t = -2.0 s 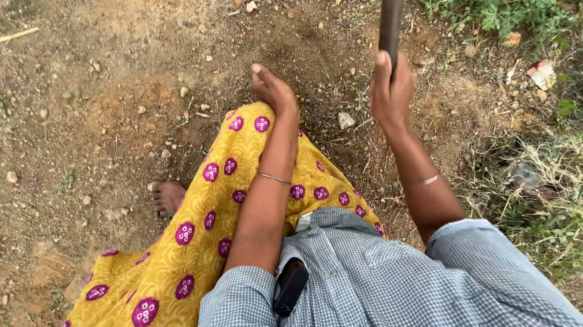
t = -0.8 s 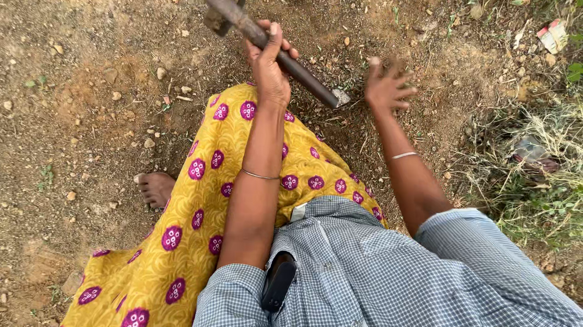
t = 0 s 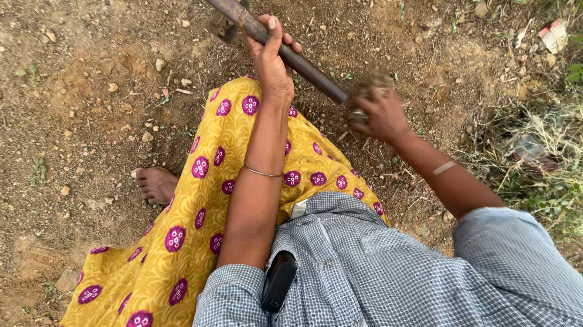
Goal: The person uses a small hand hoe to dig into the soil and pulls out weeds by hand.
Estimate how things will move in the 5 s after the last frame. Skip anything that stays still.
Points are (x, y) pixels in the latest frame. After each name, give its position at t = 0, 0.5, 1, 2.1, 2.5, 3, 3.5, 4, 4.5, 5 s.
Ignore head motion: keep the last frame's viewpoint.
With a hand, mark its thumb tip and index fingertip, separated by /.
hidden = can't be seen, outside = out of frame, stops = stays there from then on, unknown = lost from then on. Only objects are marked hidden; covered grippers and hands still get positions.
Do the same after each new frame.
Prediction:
small hand hoe with wooden handle: (269, 40) (267, 38) (260, 38) (283, 46) (287, 44) (300, 47) (303, 51) (339, 65) (350, 73) (339, 71)
left hand: (274, 22)/(269, 18) (274, 25)/(270, 22) (267, 24)/(265, 23) (291, 31)/(288, 29) (295, 28)/(293, 26) (312, 36)/(308, 32) (315, 36)/(310, 33) (357, 73)/(350, 70) (366, 88)/(359, 84) (356, 87)/(351, 84)
right hand: (355, 123)/(353, 99) (336, 128)/(350, 107) (288, 84)/(285, 56) (286, 69)/(286, 54) (399, 96)/(406, 84) (353, 105)/(364, 90) (419, 129)/(425, 126) (396, 157)/(408, 141) (568, 161)/(566, 162) (409, 72)/(421, 61)

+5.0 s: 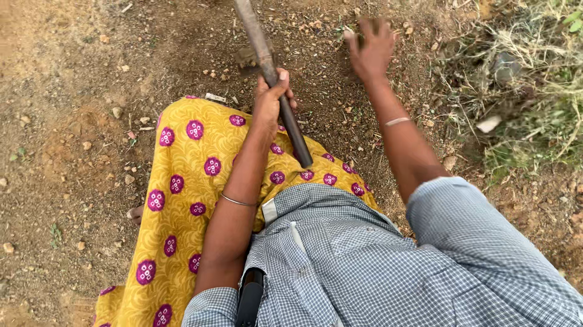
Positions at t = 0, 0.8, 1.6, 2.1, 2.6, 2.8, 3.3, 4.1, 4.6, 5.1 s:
small hand hoe with wooden handle: (266, 64) (267, 61) (254, 67) (256, 69) (255, 67) (258, 69) (259, 69) (263, 68) (311, 44) (454, 40)
left hand: (288, 74)/(284, 71) (287, 71)/(283, 67) (271, 68)/(266, 63) (272, 68)/(271, 65) (272, 69)/(270, 67) (274, 68)/(273, 66) (276, 69)/(274, 64) (281, 72)/(279, 69) (312, 69)/(310, 58) (309, 50)/(313, 44)
right hand: (350, 37)/(358, 21) (311, 109)/(318, 84) (242, 111)/(241, 101) (311, 85)/(314, 79) (297, 124)/(293, 113) (326, 106)/(329, 101) (319, 119)/(319, 102) unknown

